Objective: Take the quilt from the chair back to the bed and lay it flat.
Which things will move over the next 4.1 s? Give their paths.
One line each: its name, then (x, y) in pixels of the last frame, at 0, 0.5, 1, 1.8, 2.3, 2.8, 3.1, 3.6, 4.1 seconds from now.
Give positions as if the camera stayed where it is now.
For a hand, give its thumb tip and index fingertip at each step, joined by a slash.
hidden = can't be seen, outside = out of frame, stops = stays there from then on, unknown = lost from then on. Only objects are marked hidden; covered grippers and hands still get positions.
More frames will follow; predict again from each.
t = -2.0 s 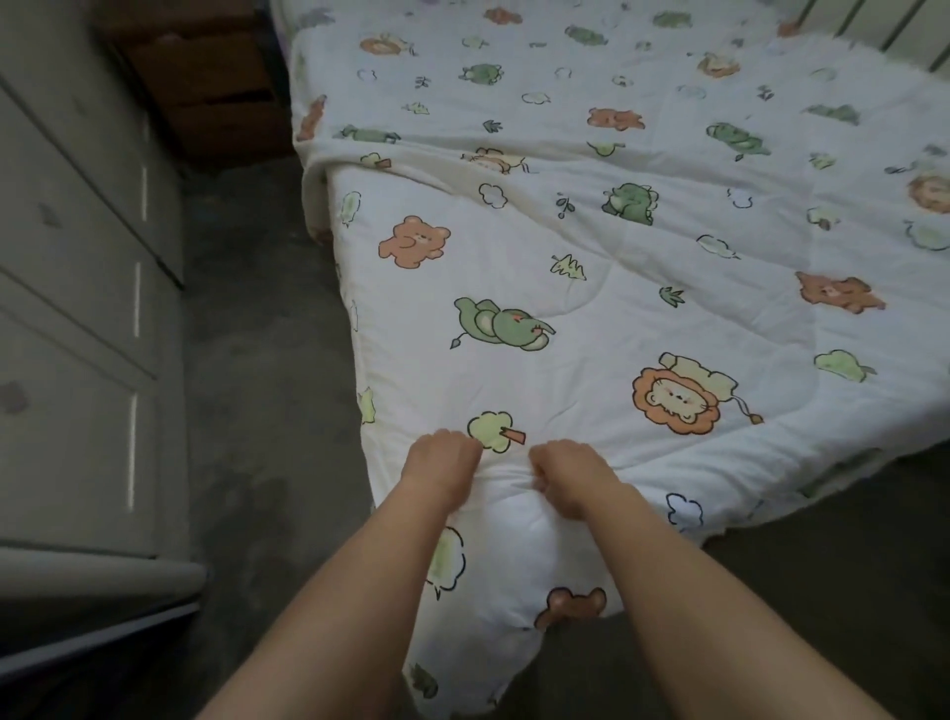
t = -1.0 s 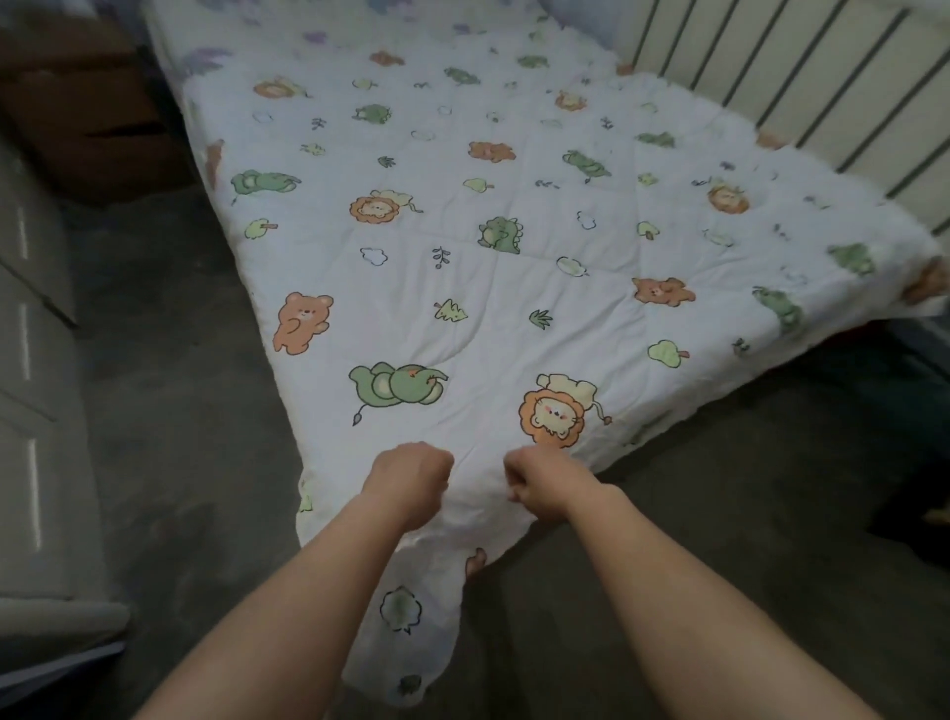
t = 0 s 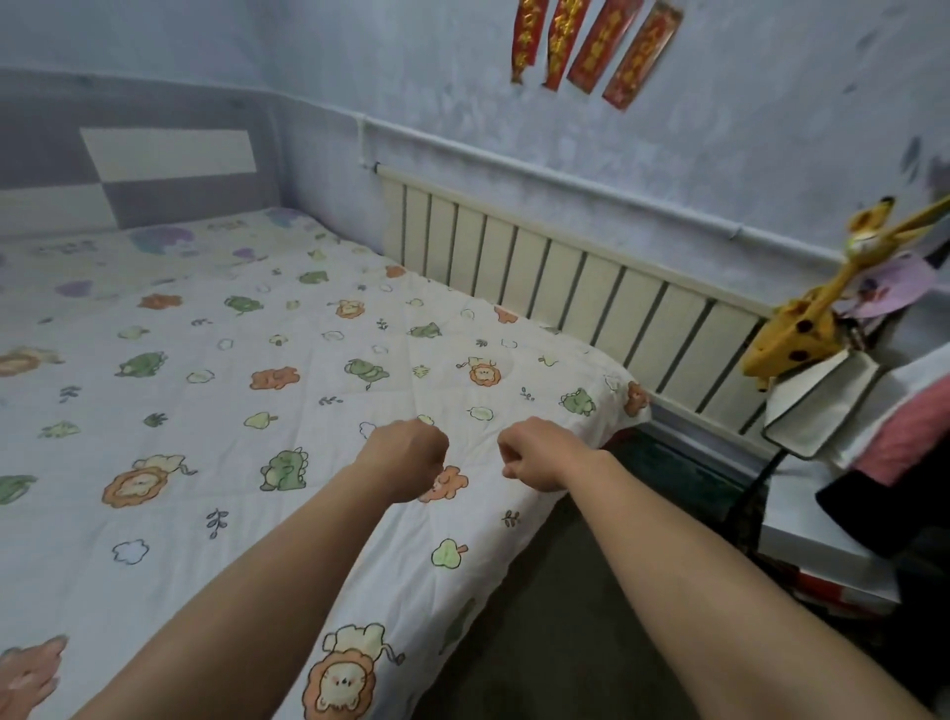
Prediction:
left hand: (435, 453)/(433, 457) (516, 336)/(513, 340) (548, 298)/(547, 303) (508, 288)/(506, 290) (496, 318)/(488, 309) (500, 322)/(489, 314) (504, 319)/(489, 314) (532, 335)/(521, 325) (564, 350)/(551, 344)
right hand: (504, 467)/(512, 465) (574, 353)/(579, 352) (586, 300)/(591, 300) (526, 283)/(522, 286) (488, 304)/(484, 302) (494, 317)/(488, 332) (498, 315)/(494, 328) (543, 326)/(536, 323) (565, 339)/(560, 349)

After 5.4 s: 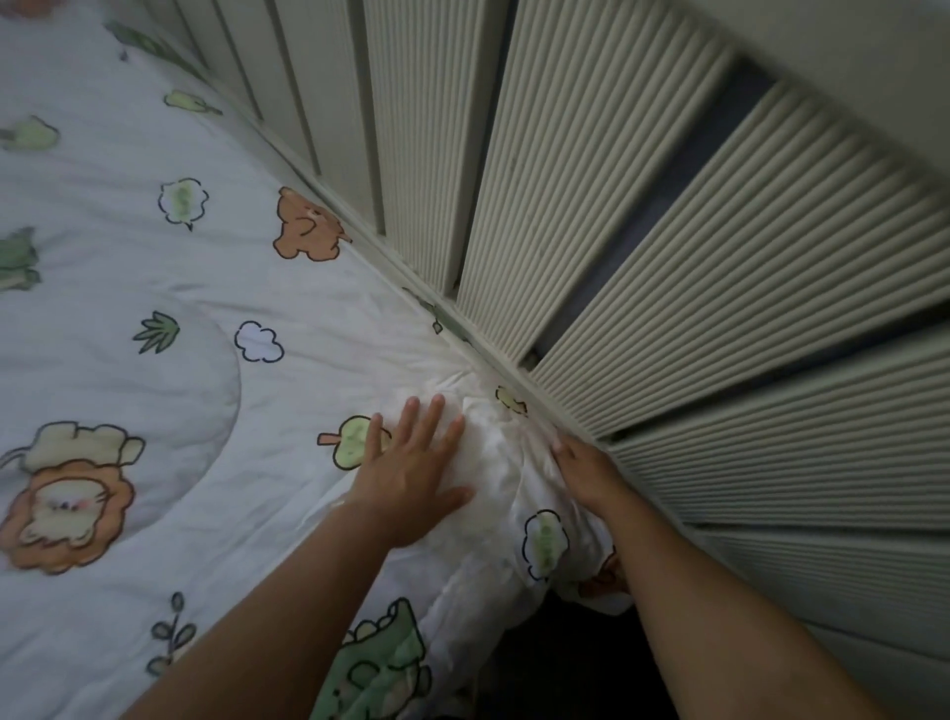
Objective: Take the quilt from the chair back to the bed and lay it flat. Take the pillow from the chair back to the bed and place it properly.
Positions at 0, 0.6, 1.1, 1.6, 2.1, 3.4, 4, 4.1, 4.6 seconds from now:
left hand: (473, 482)/(459, 408) outside/(229, 649) unknown
right hand: (556, 440)/(551, 442) (389, 635)/(398, 706) unknown

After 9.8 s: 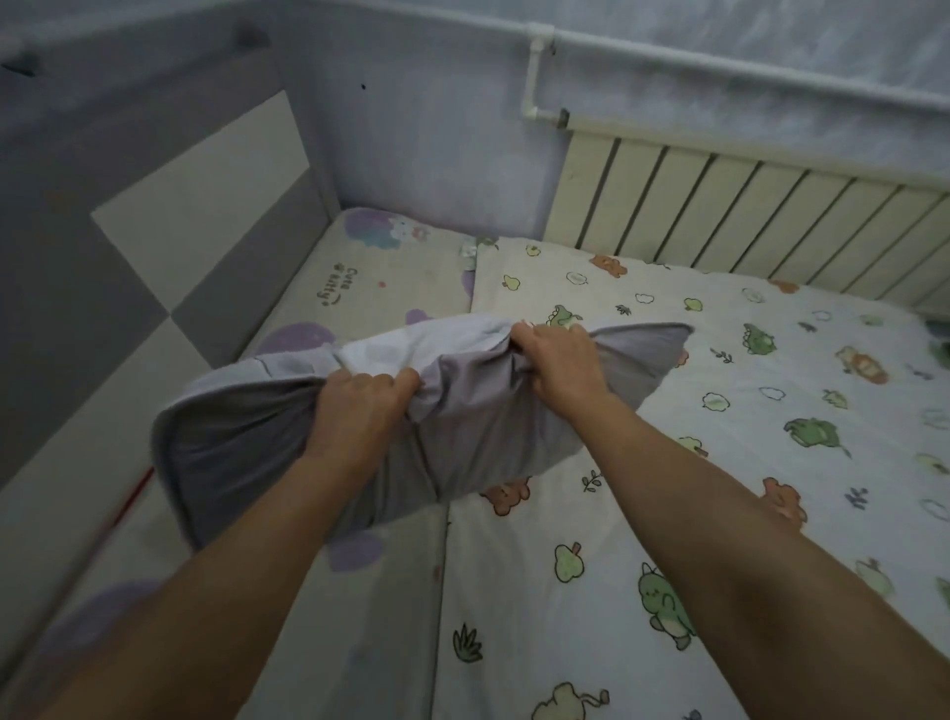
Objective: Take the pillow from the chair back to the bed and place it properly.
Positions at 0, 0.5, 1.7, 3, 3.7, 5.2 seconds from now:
gray pillow with letter A: (430, 423) (458, 527) (484, 593) (435, 569) (435, 574) (348, 432)
left hand: (382, 421)/(394, 393) (447, 603)/(464, 570) (442, 491)/(414, 464) (362, 543)/(313, 541) (333, 517)/(322, 556) (269, 361)/(271, 340)
right hand: (541, 358)/(521, 336) (568, 540)/(555, 527) (566, 618)/(550, 622) (532, 541)/(536, 559) (533, 518)/(531, 533) (442, 393)/(460, 384)

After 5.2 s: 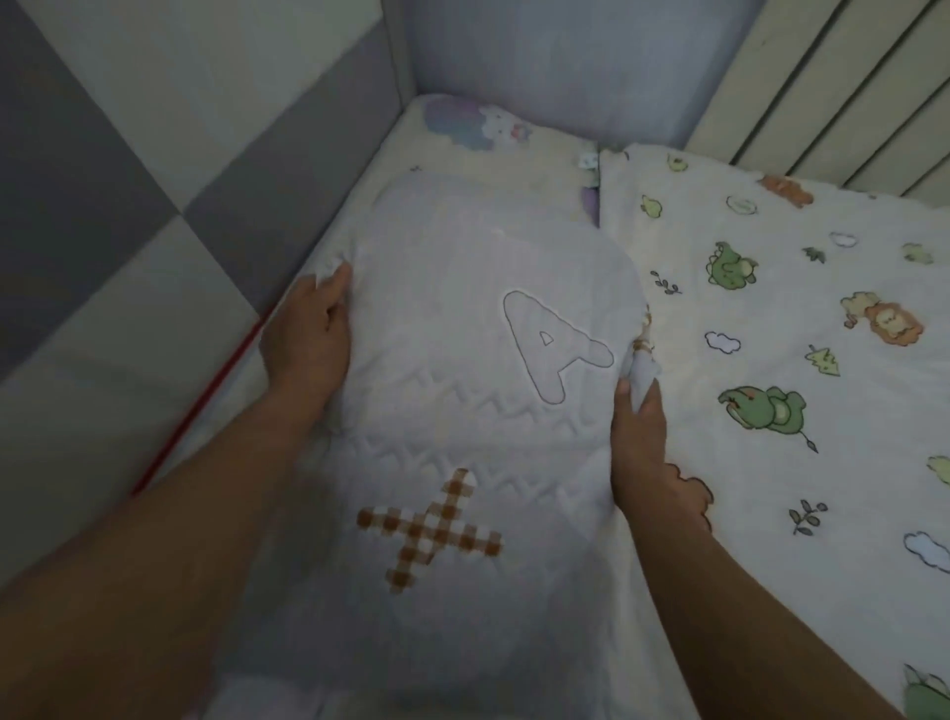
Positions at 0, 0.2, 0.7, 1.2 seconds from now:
gray pillow with letter A: (468, 430) (410, 342) (397, 355) (391, 358)
left hand: (337, 296)/(340, 260) (307, 208)/(294, 174) (354, 358)/(338, 321) (371, 399)/(363, 368)
right hand: (625, 373)/(644, 357) (554, 300)/(579, 297) (430, 369)/(453, 337) (456, 436)/(462, 400)

